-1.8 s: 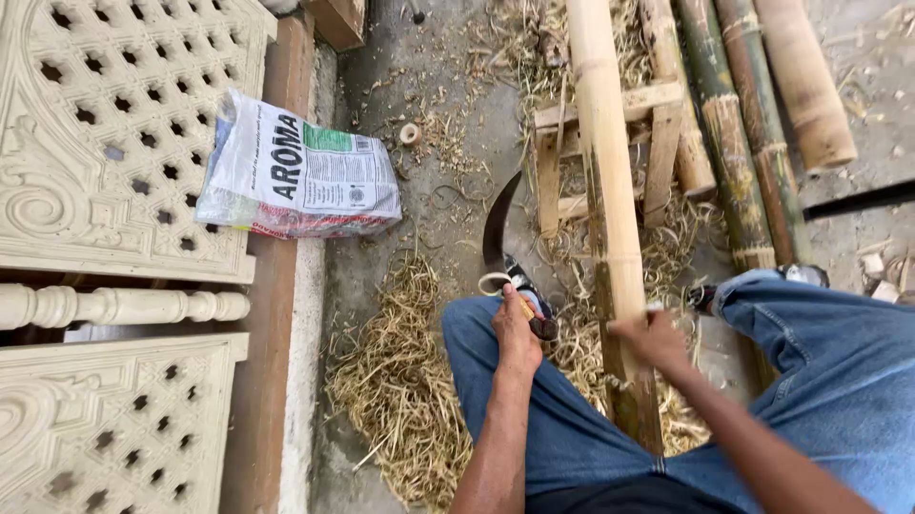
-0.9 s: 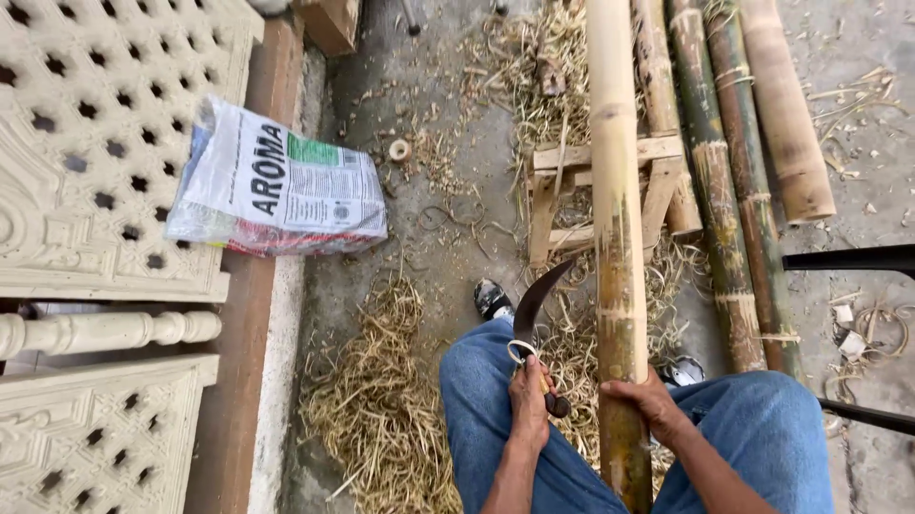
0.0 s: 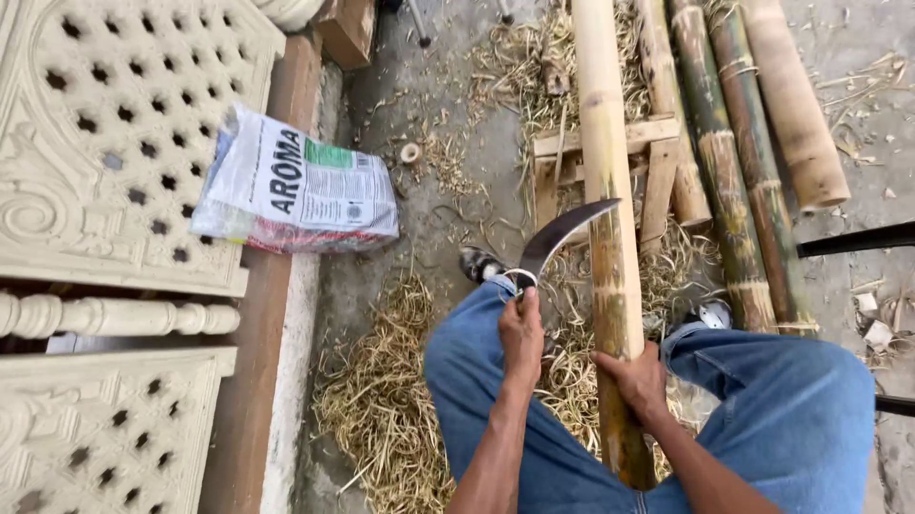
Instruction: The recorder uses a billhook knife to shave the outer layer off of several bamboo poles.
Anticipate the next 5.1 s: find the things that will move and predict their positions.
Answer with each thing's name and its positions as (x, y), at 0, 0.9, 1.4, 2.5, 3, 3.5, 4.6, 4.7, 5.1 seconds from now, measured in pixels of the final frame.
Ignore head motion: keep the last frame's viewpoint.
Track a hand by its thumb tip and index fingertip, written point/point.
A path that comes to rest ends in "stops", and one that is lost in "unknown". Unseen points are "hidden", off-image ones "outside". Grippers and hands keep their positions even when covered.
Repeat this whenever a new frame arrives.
curved billhook knife: (535, 257) (573, 114) (590, 214) (601, 301) (586, 150) (604, 264) (592, 158) (590, 134) (593, 189)
long partly shaved bamboo pole: (608, 193) (584, 206) stops
left hand: (526, 283)/(535, 304) (559, 123)/(542, 139) (576, 221)/(555, 231) (576, 303)/(561, 305) (561, 160)/(545, 174) (579, 273)/(561, 288) (573, 170)/(554, 182) (572, 151)/(554, 164) (576, 202)/(556, 214)
right hand: (595, 349)/(630, 341) (594, 114)/(606, 116) (609, 217)/(630, 225) (628, 311)/(642, 314) (606, 153)/(622, 152) (626, 269)/(645, 278) (614, 155)/(625, 144) (609, 139)/(620, 131) (608, 195)/(623, 191)

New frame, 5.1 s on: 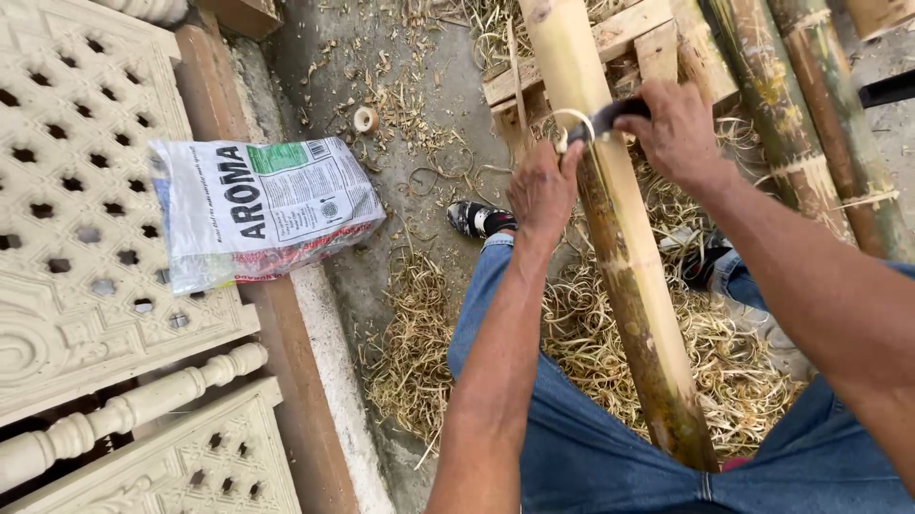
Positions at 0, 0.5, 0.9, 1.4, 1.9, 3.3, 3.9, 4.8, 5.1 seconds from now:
curved billhook knife: (598, 123) (650, 260) (669, 382) (573, 109) (584, 128) (559, 74) (619, 219) (590, 181) (550, 87)
left hand: (579, 148)/(558, 167) (636, 281)/(607, 295) (654, 393)/(621, 389) (555, 129)/(541, 145) (565, 150)/(547, 167) (543, 98)/(531, 116) (598, 239)/(577, 245) (576, 193)/(564, 202) (542, 102)/(529, 105)
right hand: (618, 124)/(638, 111) (671, 261)/(690, 246) (698, 397)/(715, 384) (603, 97)/(618, 98) (611, 124)/(633, 120) (584, 74)/(596, 66) (643, 223)/(675, 222) (619, 175)/(641, 176) (586, 87)/(600, 74)

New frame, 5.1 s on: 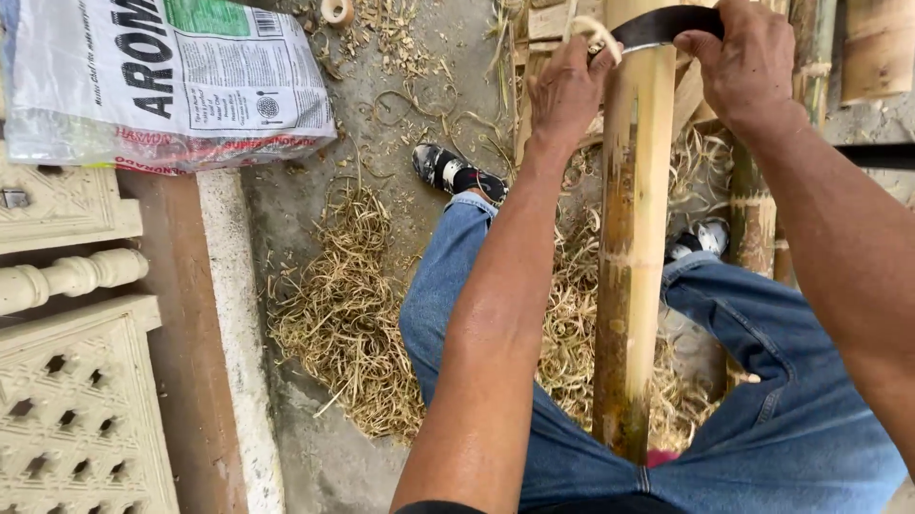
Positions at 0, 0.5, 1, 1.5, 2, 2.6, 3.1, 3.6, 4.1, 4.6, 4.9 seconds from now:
curved billhook knife: (635, 31) (658, 195) (647, 359) (671, 278) (653, 338) (668, 318) (584, 299) hidden hidden hidden (489, 266)
long partly shaved bamboo pole: (638, 114) (638, 114) (638, 114) (638, 114) (638, 114) (638, 114) (638, 114) (696, 102) (714, 109) (696, 92) (722, 107)
left hand: (619, 48)/(593, 49) (630, 209)/(601, 215) (625, 367)/(594, 357) (635, 295)/(608, 303) (628, 357)/(603, 356) (639, 337)/(610, 338) (572, 348)/(558, 348) (636, 357)/(601, 347) (650, 345)/(651, 364) (604, 317)/(589, 321) (521, 314)/(518, 316)
right hand: (682, 44)/(703, 34) (689, 209)/(723, 220) (682, 378)/(709, 382) (709, 290)/(745, 291) (694, 348)/(705, 351) (698, 325)/(724, 336) (769, 350)/(766, 352) (666, 334)/(694, 323) (642, 328)/(705, 320) (634, 323)/(676, 309) (638, 328)/(686, 313)

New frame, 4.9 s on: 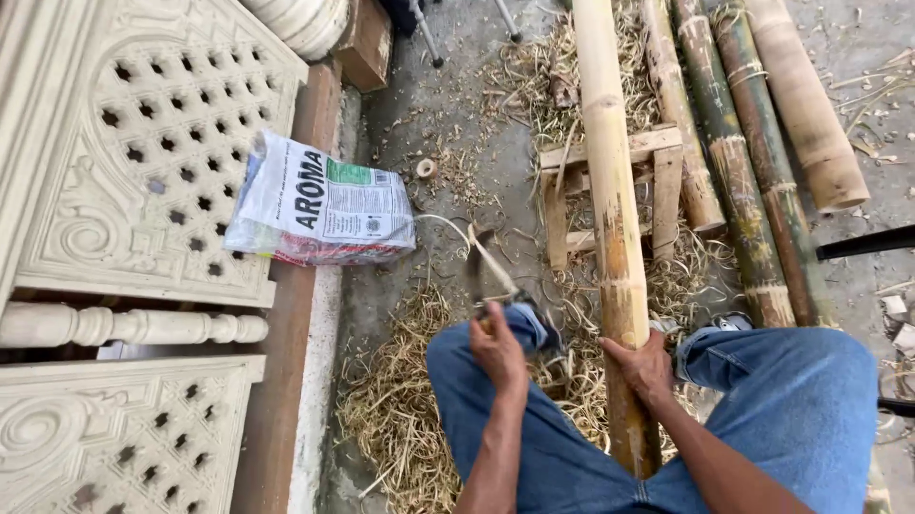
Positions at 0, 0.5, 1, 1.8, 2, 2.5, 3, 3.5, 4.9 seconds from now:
curved billhook knife: (476, 278) (431, 256) (587, 155) (601, 237) (604, 264) (618, 381) (591, 208) (595, 189) (583, 153)
long partly shaved bamboo pole: (610, 174) (589, 189) stops
left hand: (497, 309)/(501, 322) (446, 276)/(438, 285) (573, 162)/(554, 178) (585, 241)/(562, 256) (591, 269)/(567, 280) (602, 384)/(568, 395) (572, 215)/(557, 229) (582, 197)/(561, 212) (569, 160)/(550, 173)
right hand: (602, 341)/(648, 337) (724, 285)/(724, 290) (619, 154)/(620, 158) (623, 244)/(638, 250) (628, 273)/(644, 273) (646, 397)/(657, 399) (620, 206)/(632, 217) (625, 190)/(639, 196) (612, 157)/(628, 157)

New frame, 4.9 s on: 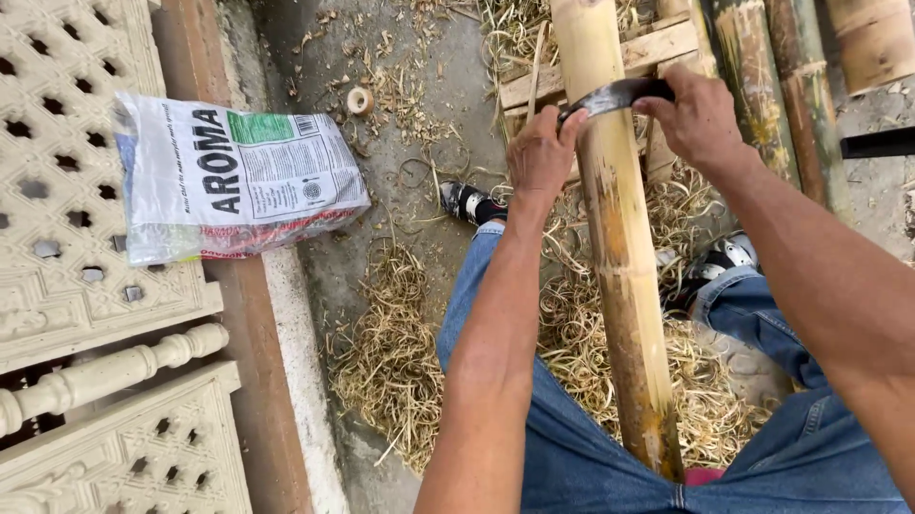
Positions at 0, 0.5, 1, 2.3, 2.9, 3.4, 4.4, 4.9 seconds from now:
curved billhook knife: (600, 100) (626, 252) (637, 405) (627, 291) (631, 264) (648, 382) (649, 404) (625, 328)
left hand: (584, 116)/(557, 132) (609, 263)/(581, 276) (624, 414)/(592, 409) (605, 303)/(584, 314) (612, 283)/(588, 295) (637, 397)/(611, 399) (632, 417)/(603, 425) (603, 342)/(582, 347)
right hand: (639, 102)/(659, 99) (660, 259)/(689, 263) (672, 427)/(693, 426) (659, 297)/(691, 304) (658, 271)/(676, 267) (683, 377)/(705, 375) (673, 408)/(687, 407) (662, 333)/(682, 335)

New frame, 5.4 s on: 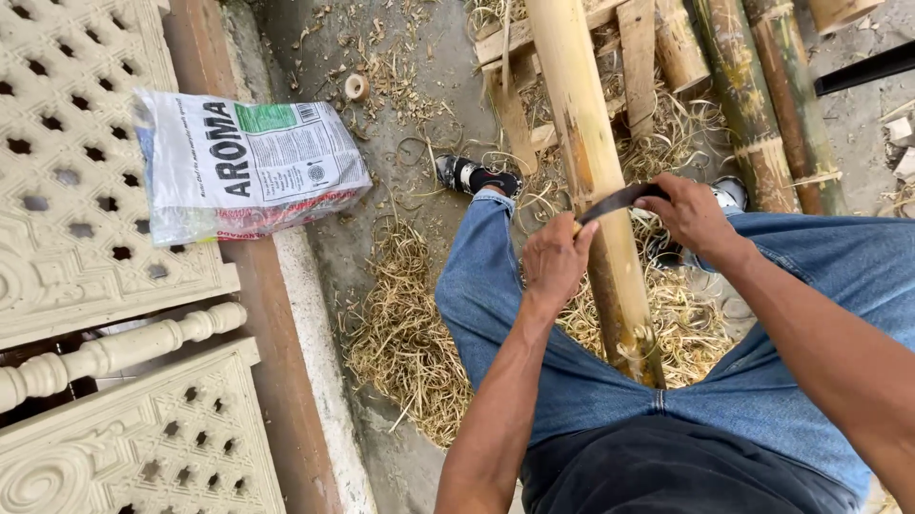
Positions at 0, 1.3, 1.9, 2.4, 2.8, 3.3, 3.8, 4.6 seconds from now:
curved billhook knife: (609, 204) (525, 12) (588, 159) (605, 286) (548, 52) (555, 73) (594, 195) (548, 40)
left hand: (595, 226)/(574, 240) (515, 31)/(502, 42) (569, 170)/(551, 181) (583, 288)/(566, 289) (528, 69)/(520, 85) (537, 89)/(526, 106) (576, 210)/(560, 219) (531, 59)/(516, 69)
right hand: (638, 200)/(649, 194) (551, 5)/outside (622, 160)/(649, 164) (646, 305)/(672, 309) (580, 39)/(596, 43) (594, 62)/(614, 65) (630, 198)/(657, 204) (579, 27)/(592, 32)

